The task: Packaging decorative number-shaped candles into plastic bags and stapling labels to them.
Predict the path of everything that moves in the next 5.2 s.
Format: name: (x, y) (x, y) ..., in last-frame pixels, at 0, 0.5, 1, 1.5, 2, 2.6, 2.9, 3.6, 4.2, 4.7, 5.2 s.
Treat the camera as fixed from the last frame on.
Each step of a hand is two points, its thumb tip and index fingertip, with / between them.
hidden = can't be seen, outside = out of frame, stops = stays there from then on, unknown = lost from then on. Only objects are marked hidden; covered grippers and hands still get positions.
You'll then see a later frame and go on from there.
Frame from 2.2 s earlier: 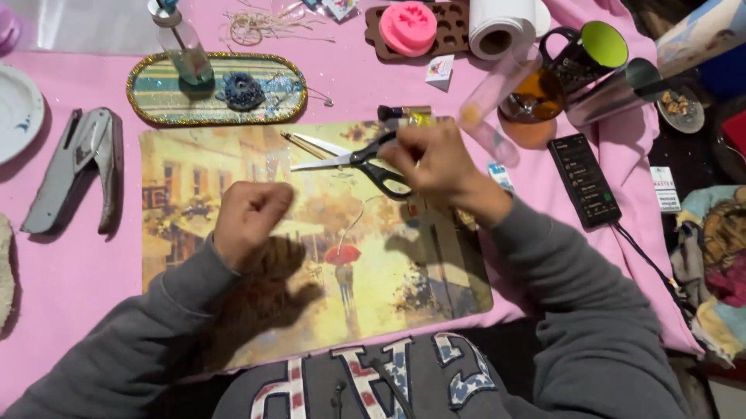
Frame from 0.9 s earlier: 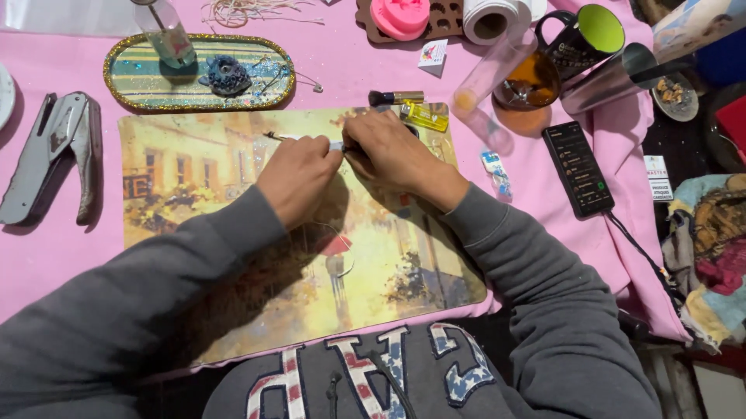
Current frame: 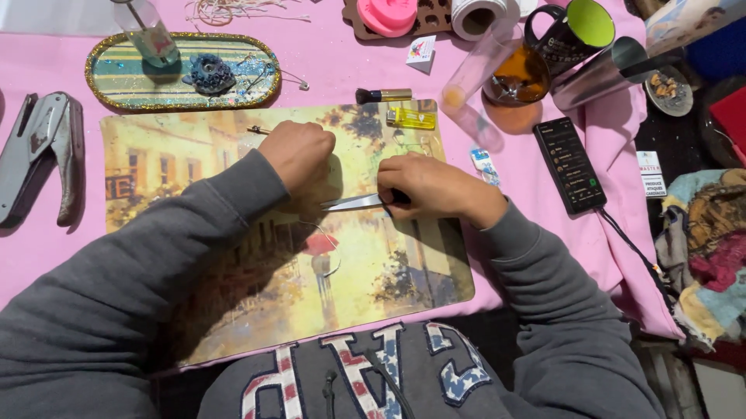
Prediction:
thin wooden stick with dark bands: (263, 132) (263, 132) (263, 132) (263, 132) (307, 133) (309, 143) (332, 180) (321, 173) stops
clear plastic tube mold: (478, 65) (478, 65) (478, 65) (478, 65) (478, 65) (478, 65) (478, 65) (478, 65) (478, 65) (384, 148) (342, 286)
left hand: (319, 168)/(314, 156) (326, 174)/(319, 160) (289, 65)/(284, 58) (295, 63)/(296, 60) (296, 148)/(299, 140) (295, 148)/(298, 148) (324, 187)/(321, 186) (299, 185)/(309, 170) (316, 169)/(313, 158) (351, 222)/(329, 140) (360, 285)/(377, 265)
right hand: (393, 208)/(395, 198) (389, 209)/(389, 198) (386, 211)/(385, 200) (384, 209)/(383, 199) (415, 149)/(419, 136) (433, 142)/(438, 139) (397, 144)/(392, 137) (336, 174)/(342, 170) (461, 34)/outside (416, 78)/(401, 89) (307, 217)/(307, 242)

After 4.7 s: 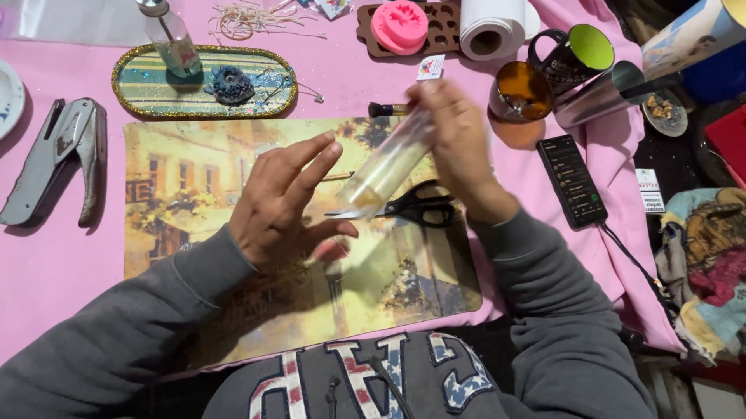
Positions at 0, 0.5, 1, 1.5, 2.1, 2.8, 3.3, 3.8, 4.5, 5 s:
clear plastic tube mold: (393, 161) (347, 297) (295, 226) (298, 219) (295, 223) stops
small blue and white packet: (491, 181) (491, 181) (491, 181) (493, 175) (334, 132) (319, 168) (315, 165) (316, 161) (320, 169) (322, 168)
left hand: (358, 232)/(339, 151) (366, 296)/(383, 277) (347, 248)/(323, 204) (348, 240)/(323, 196) (349, 242)/(336, 194) (326, 179)/(312, 157) (323, 174)/(302, 168) (319, 176)/(306, 165) (318, 178)/(310, 172) (320, 181)/(310, 176)
right hand: (426, 93)/(410, 102) (312, 226)/(311, 250) (460, 107)/(464, 105) (487, 184)/(504, 171) (351, 139)/(341, 136) (326, 162)/(326, 146) (329, 163)/(324, 153) (337, 163)/(330, 162) (323, 173)/(327, 158) (314, 181)/(324, 161)

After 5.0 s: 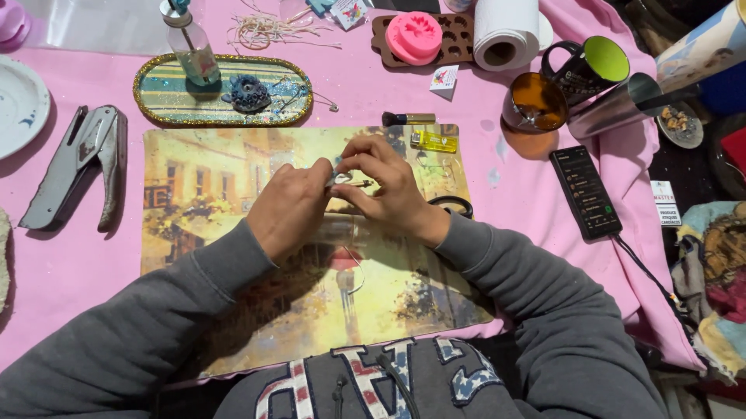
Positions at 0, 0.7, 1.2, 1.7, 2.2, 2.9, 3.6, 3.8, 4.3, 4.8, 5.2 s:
small blue and white packet: (338, 175) (332, 176) (319, 164) hidden hidden hidden (322, 160) stops
small white lump of putty: hidden hidden (364, 148) (351, 157) (361, 144) (361, 131) (353, 129) (361, 135) (336, 117) (358, 132) (385, 116)
left hand: (333, 189)/(324, 183) (335, 185)/(321, 183) (312, 179)/(296, 170) (346, 156)/(351, 147) (361, 147)/(355, 137) (367, 144)/(366, 119) (349, 117)/(355, 132) (356, 123)/(367, 143) (339, 117)/(347, 136) (349, 122)/(370, 134) (338, 110)/(355, 116)
right hand: (329, 188)/(338, 169) (343, 165)/(343, 165) (364, 146)/(356, 160) (359, 137)/(352, 153) (363, 129)/(351, 140) (372, 119)/(359, 125) (352, 135)/(356, 101) (353, 138)/(352, 121) (377, 119)/(356, 104) (356, 137)/(353, 119) (382, 113)/(374, 115)

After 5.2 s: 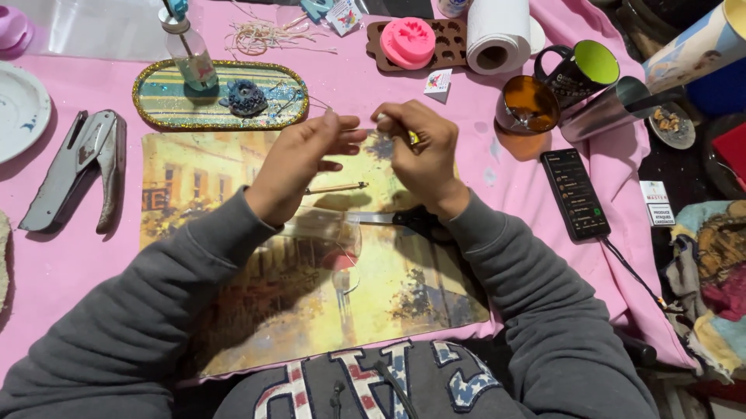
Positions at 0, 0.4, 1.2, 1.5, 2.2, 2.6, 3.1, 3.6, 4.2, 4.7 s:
small white lump of putty: (382, 119) (354, 139) (354, 140) (346, 126) (353, 134) (356, 138) hidden hidden hidden (343, 138)
left hand: (335, 114)/(352, 119) (362, 148)/(362, 124) (350, 137)/(360, 135) (339, 114)/(344, 125) (334, 112)/(379, 136) (343, 119)/(346, 130) (343, 136)/(353, 125) (363, 162)/(350, 108) (356, 148)/(359, 138) (339, 125)/(348, 134)
right hand: (379, 116)/(371, 119) (365, 128)/(348, 136) (361, 132)/(342, 143) (351, 140)/(351, 118) (366, 134)/(355, 116) (362, 127)/(362, 145) (362, 128)/(337, 137) (357, 130)/(348, 146) (351, 146)/(357, 159) (333, 156)/(342, 116)

